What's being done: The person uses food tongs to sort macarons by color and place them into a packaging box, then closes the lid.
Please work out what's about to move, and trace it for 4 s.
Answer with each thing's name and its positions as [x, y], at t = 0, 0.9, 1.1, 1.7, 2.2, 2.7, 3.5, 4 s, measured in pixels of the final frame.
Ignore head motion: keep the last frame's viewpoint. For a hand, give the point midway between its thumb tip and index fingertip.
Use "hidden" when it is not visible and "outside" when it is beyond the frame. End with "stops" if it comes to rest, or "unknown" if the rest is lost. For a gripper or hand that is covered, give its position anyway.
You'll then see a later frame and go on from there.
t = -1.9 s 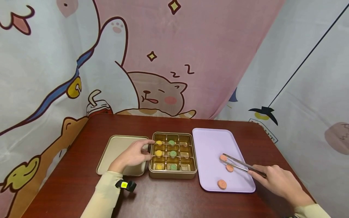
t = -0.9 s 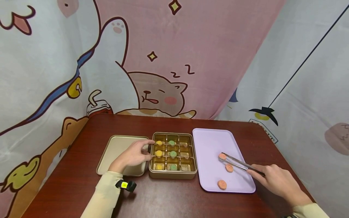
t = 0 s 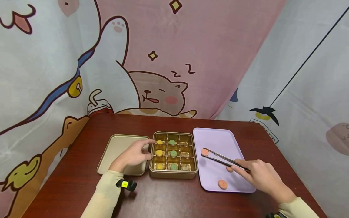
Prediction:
metal food tongs: [230, 163] [220, 166] [223, 167] [239, 168] [251, 175] [254, 178] [254, 178] [249, 173]
pink macaron: [205, 152] [185, 168] stops
pink macaron: [230, 168] [230, 168] [230, 168] [230, 168] [230, 168] [230, 167] [229, 165] [224, 161]
right hand: [237, 167] [227, 170] [229, 170] [246, 170] [259, 178] [262, 182] [262, 182] [256, 177]

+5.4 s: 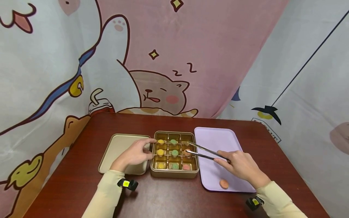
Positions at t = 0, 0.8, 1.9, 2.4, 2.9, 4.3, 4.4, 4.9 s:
metal food tongs: [215, 156] [230, 163] [254, 187] [255, 188] [253, 184] [219, 149] [216, 147] [211, 146]
pink macaron: [224, 184] [224, 184] [224, 184] [225, 180] [224, 175] [196, 138] [193, 138] [185, 143]
right hand: [220, 159] [236, 166] [260, 189] [261, 190] [260, 187] [226, 152] [222, 151] [216, 148]

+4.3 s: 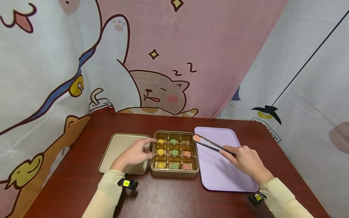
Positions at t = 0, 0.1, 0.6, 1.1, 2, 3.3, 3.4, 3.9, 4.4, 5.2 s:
metal food tongs: [219, 148] [216, 147] [211, 146] [217, 145] [261, 156] [264, 164] [264, 164] [267, 167] stops
pink macaron: [196, 138] [193, 137] [185, 142] stops
left hand: [159, 148] [159, 148] [159, 148] [159, 148] [159, 148] [159, 148] [159, 148] [152, 144] [134, 145] [115, 149]
right hand: [226, 152] [222, 151] [216, 148] [222, 148] [267, 158] [271, 169] [271, 163] [227, 144] [189, 140] [165, 142]

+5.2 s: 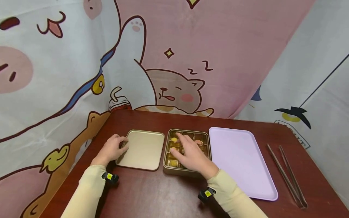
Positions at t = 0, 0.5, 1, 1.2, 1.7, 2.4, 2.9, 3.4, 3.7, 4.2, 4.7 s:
gold square tin lid: [141, 150] [138, 145] [137, 141] [141, 139] [153, 140] [182, 146] [193, 149] [195, 148] [196, 137] [193, 142] [190, 146]
left hand: [131, 144] [125, 141] [122, 134] [127, 131] [138, 130] [166, 140] [178, 144] [176, 142] [171, 142] [175, 131] [176, 138]
right hand: [177, 141] [177, 142] [173, 142] [173, 140] [177, 140] [207, 145] [219, 149] [224, 149] [223, 149] [219, 136] [212, 143]

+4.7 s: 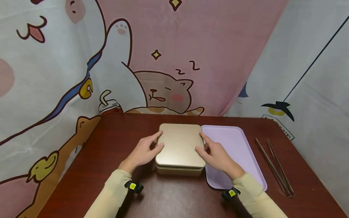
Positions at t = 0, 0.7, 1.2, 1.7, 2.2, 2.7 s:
left hand: [167, 138] [166, 141] [167, 142] [167, 141] [175, 136] [175, 137]
right hand: [202, 141] [200, 144] [201, 145] [201, 142] [191, 136] [190, 137]

